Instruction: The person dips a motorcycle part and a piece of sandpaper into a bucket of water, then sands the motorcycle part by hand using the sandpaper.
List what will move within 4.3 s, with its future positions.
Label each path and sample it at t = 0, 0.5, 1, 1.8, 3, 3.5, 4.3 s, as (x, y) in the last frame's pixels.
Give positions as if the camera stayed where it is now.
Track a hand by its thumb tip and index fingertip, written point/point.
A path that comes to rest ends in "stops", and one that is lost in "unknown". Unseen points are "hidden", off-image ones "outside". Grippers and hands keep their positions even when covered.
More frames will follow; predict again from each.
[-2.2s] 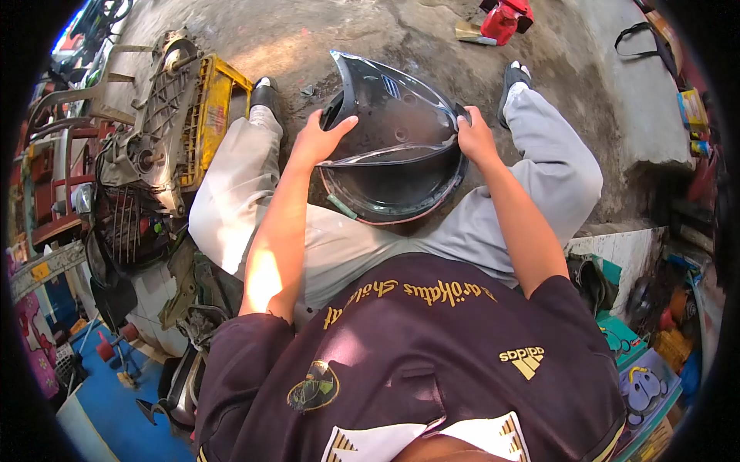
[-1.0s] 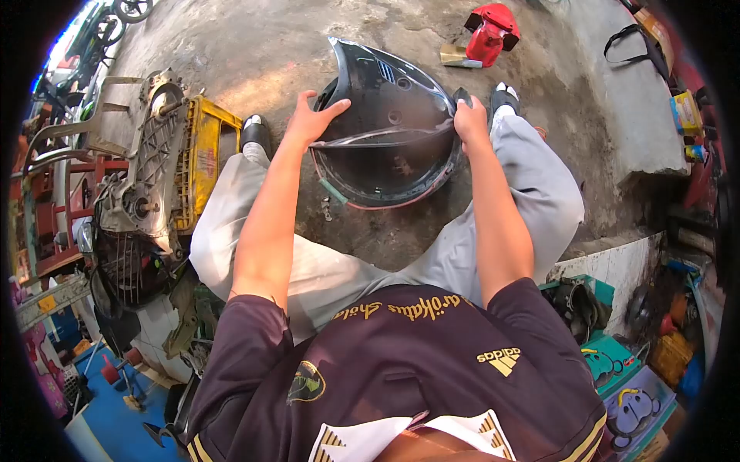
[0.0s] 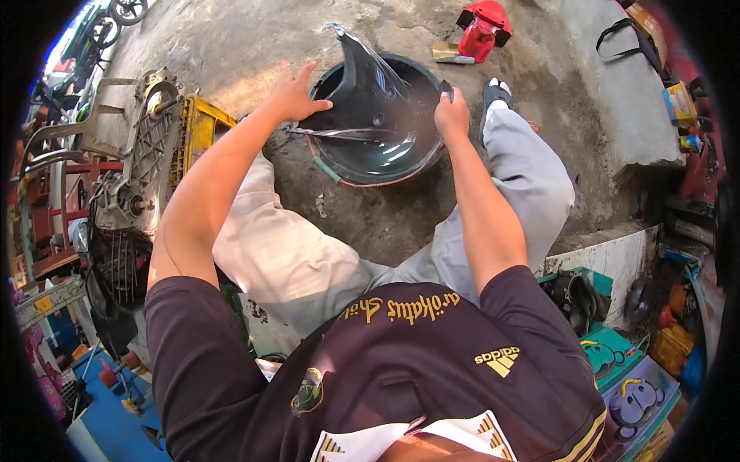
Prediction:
black and chrome motorcycle panel: (361, 92) (373, 115) (379, 127) (380, 115) (353, 89) stops
dark piece of sandpaper: (446, 89) (453, 91) (456, 107) (447, 49) (420, 87) (415, 93) (413, 93)
left hand: (332, 107)/(312, 67) (348, 111)/(322, 83) (335, 100)/(308, 90) (364, 146)/(366, 121) (330, 106)/(350, 75) (338, 124)/(356, 74) (338, 124)/(359, 73)
right hand: (443, 92)/(449, 88) (450, 93)/(458, 91) (453, 107)/(461, 105) (449, 54)/(449, 44) (423, 94)/(419, 87) (423, 97)/(413, 90) (419, 108)/(409, 96)

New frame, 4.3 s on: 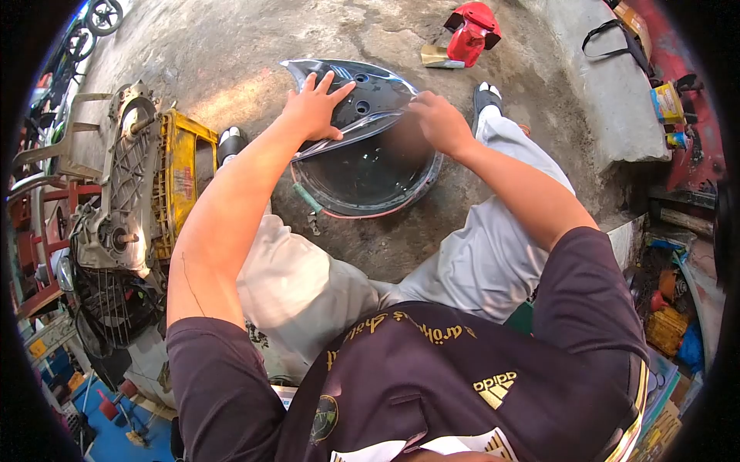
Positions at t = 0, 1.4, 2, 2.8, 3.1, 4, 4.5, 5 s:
black and chrome motorcycle panel: (349, 100) (356, 98) (354, 115) (349, 102) (347, 94) (344, 98) stops
dark piece of sandpaper: (413, 105) (514, 59) (568, 78) (452, 81) (413, 109) (406, 109) (407, 105) (408, 111)
left hand: (334, 140)/(355, 84) (337, 140)/(356, 88) (310, 121)/(316, 66) (340, 123)/(334, 85) (380, 116)/(375, 78) stops
right hand: (419, 121)/(409, 108) (508, 69)/(504, 54) (564, 79)/(557, 65) (451, 90)/(441, 74) (414, 117)/(409, 102) (408, 117)/(406, 102) (409, 112)/(407, 98) (410, 117)/(406, 104)

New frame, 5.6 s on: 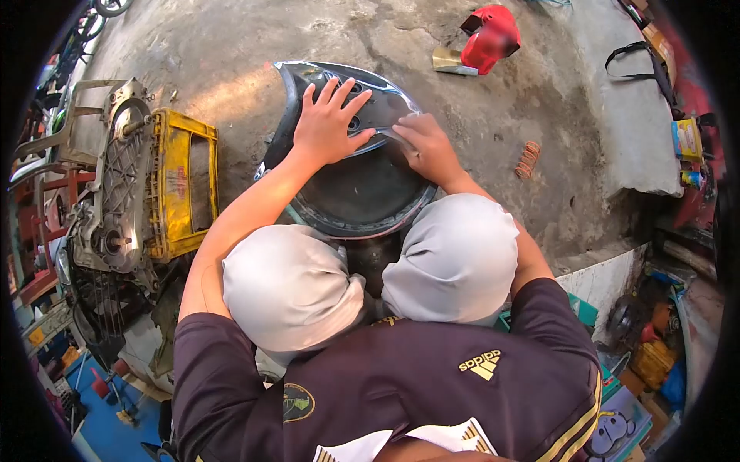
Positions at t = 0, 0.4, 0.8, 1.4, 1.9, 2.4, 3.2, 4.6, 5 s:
dark piece of sandpaper: (399, 135) (409, 121) (404, 125) (398, 136) (398, 126) (396, 134) (402, 124) (396, 131) (402, 130)
right hand: (400, 142)/(397, 129) (406, 132)/(404, 121) (410, 133)/(403, 116) (403, 139)/(393, 128) (407, 134)/(398, 120) (405, 134)/(397, 125) (407, 131)/(403, 114) (412, 144)/(398, 128) (412, 141)/(400, 122)

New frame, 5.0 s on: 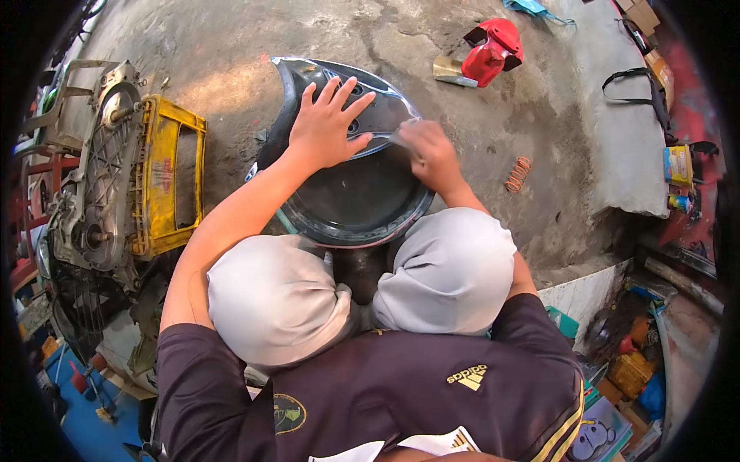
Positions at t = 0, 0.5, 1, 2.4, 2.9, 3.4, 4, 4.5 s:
right hand: (412, 152)/(402, 132) (412, 150)/(400, 129) (413, 149)/(401, 130) (411, 154)/(396, 134) (412, 155)/(397, 134) (407, 161)/(388, 143) (415, 152)/(400, 131) (408, 141)/(397, 125)

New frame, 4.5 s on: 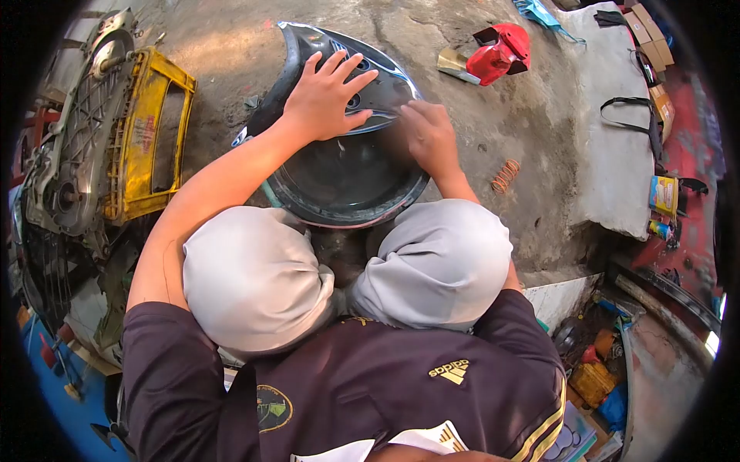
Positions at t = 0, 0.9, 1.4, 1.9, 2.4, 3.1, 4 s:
black and chrome motorcycle panel: (338, 84) (337, 84) (336, 84) (336, 84) (338, 84) (336, 84) (348, 105)
dark piece of sandpaper: (404, 114) (396, 130) (396, 124) (397, 127) (400, 127) (410, 116) (490, 120)
right hand: (410, 126)/(402, 107) (404, 138)/(393, 115) (406, 133)/(397, 113) (409, 133)/(400, 110) (409, 140)/(400, 116) (418, 132)/(412, 109) (480, 129)/(477, 112)

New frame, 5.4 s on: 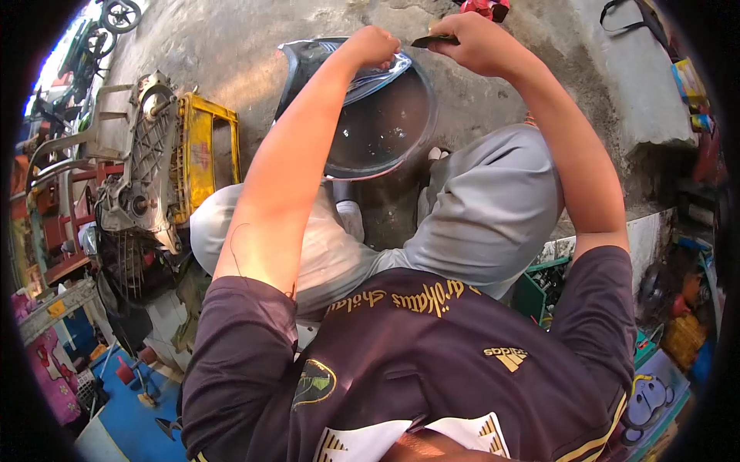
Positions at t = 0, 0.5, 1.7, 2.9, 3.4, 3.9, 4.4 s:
black and chrome motorcycle panel: (332, 72) (332, 72) (332, 72) (322, 88) (343, 76) stops
dark piece of sandpaper: (431, 42) (439, 45) (438, 48) (428, 41) (413, 33) (401, 78) (400, 79)
left hand: (394, 52)/(390, 63) (392, 128)/(381, 135) (410, 81)/(396, 63) (354, 66)/(327, 47) (387, 55)/(354, 36) stops
right hand: (430, 49)/(429, 38) (437, 49)/(437, 35) (436, 60)/(435, 51) (424, 50)/(422, 42) (411, 43)/(410, 33) (413, 84)/(401, 69) (413, 88)/(399, 72)

